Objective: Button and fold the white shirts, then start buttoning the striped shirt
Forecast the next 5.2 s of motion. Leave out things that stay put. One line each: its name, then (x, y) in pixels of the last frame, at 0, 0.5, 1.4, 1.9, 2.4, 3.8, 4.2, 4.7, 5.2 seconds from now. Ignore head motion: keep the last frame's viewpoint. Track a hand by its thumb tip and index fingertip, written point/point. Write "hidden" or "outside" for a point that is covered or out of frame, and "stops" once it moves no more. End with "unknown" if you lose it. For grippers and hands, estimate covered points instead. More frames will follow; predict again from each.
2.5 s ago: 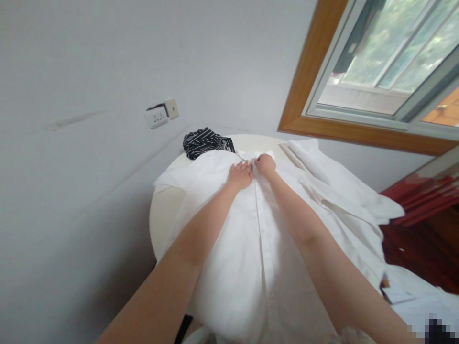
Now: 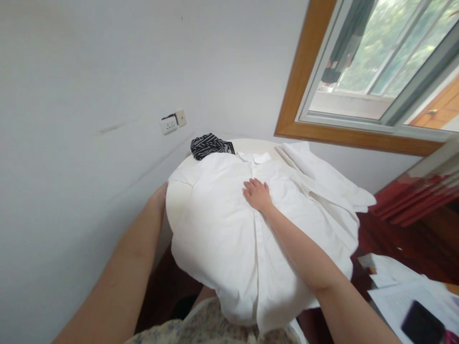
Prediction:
right hand: (245, 190)/(245, 183) (245, 190)/(245, 184) (316, 186)/(295, 194) (313, 217)/(311, 218) (309, 224)/(310, 213) (255, 224)/(250, 217) (257, 225)/(257, 224) (230, 173)/(226, 171) (205, 161)/(213, 165)

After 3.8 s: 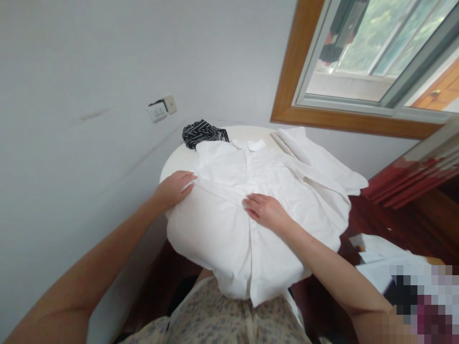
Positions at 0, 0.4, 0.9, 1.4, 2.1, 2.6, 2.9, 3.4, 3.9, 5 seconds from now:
left hand: (192, 185)/(198, 178) (190, 181)/(192, 182) (185, 180)/(185, 175) (184, 180)/(184, 179) (181, 181)/(183, 181) (181, 181)/(183, 181) (181, 181)/(182, 180) (181, 181)/(182, 180) (181, 179)/(182, 179) (186, 179)/(187, 179)
right hand: (248, 210)/(243, 203) (250, 210)/(250, 210) (223, 161)/(219, 159) (197, 149)/(205, 153) (212, 142)/(215, 150) (204, 142)/(205, 146) (213, 145)/(215, 153) (227, 168)/(233, 171) (244, 172)/(252, 180) (286, 199)/(292, 202)

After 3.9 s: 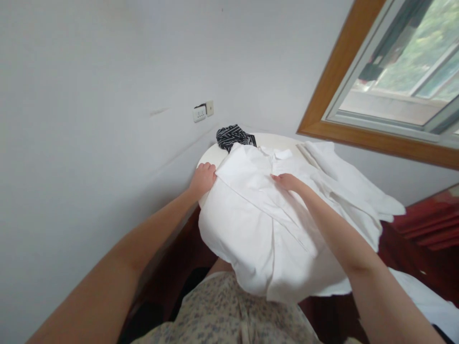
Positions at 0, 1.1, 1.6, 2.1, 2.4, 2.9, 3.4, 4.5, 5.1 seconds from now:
left hand: (214, 174)/(214, 174) (218, 174)/(218, 174) (220, 171)/(220, 173) (241, 168)/(238, 160) (246, 165)/(242, 155) (243, 159)/(240, 152) (265, 179)/(265, 169) (292, 229)/(297, 215) (287, 231)/(299, 222)
right hand: (271, 176)/(276, 185) (311, 209)/(316, 213) (307, 211)/(308, 198) (277, 211)/(272, 197) (277, 211)/(272, 197) (286, 219)/(282, 202) (324, 217)/(316, 208) (381, 240)/(381, 235) (354, 176)/(349, 171)

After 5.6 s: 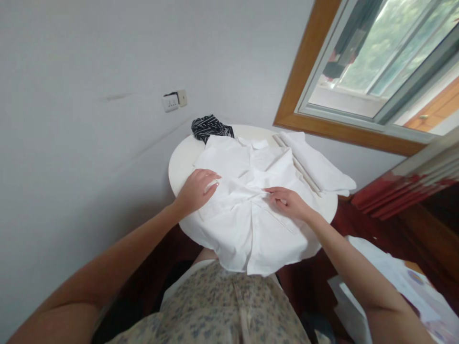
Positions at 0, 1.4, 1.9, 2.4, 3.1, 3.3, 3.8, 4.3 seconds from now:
left hand: (216, 187)/(221, 182) (202, 196)/(198, 198) (201, 196)/(199, 200) (204, 199)/(202, 206) (205, 199)/(204, 197) (204, 200)/(205, 195) stops
right hand: (277, 202)/(269, 205) (288, 156)/(288, 150) (294, 147)/(291, 144) (288, 141)/(288, 145) (274, 160)/(277, 155) (274, 158)/(277, 155) (246, 176)/(247, 167) (225, 195)/(225, 180)

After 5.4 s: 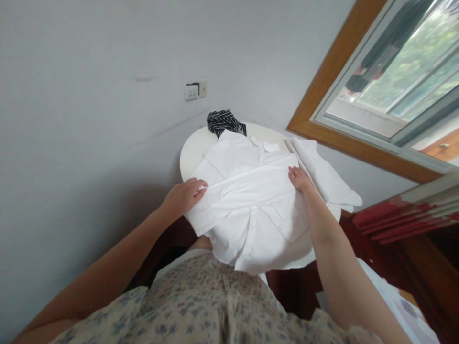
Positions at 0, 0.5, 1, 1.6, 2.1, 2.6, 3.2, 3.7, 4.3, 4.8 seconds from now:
white button-up shirt: (252, 197) (252, 200) (251, 203) (248, 202) (249, 201) (254, 172) (251, 183) (251, 182) (249, 184) (249, 185)
right hand: (291, 173)/(290, 168) (275, 165)/(277, 160) (287, 158)/(288, 157) (288, 158)/(290, 156) (293, 152)/(292, 149) unknown

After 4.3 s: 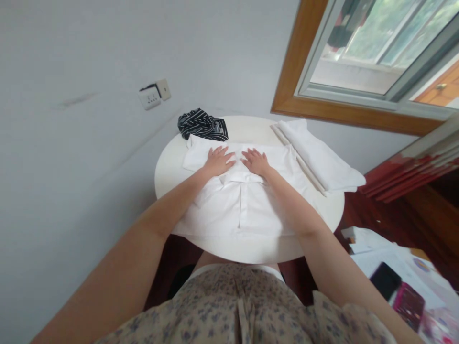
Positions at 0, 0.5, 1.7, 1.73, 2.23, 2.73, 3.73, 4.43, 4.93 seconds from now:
white button-up shirt: (242, 187) (243, 187) (245, 191) (245, 191) (244, 189) (244, 158) (243, 163) stops
left hand: (235, 161)/(235, 153) (209, 151)/(204, 142) (192, 206)/(199, 190) (188, 217)/(196, 197) (163, 222)/(179, 211) (189, 145)/(187, 146) (241, 163)/(242, 156) (196, 163)/(197, 155) (192, 182)/(197, 171)
right hand: (243, 160)/(244, 151) (274, 156)/(280, 150) (300, 216)/(293, 203) (305, 225)/(296, 208) (324, 222)/(311, 213) (301, 162)/(300, 162) (252, 165)/(252, 158) (290, 172)/(290, 168) (288, 189)/(282, 180)

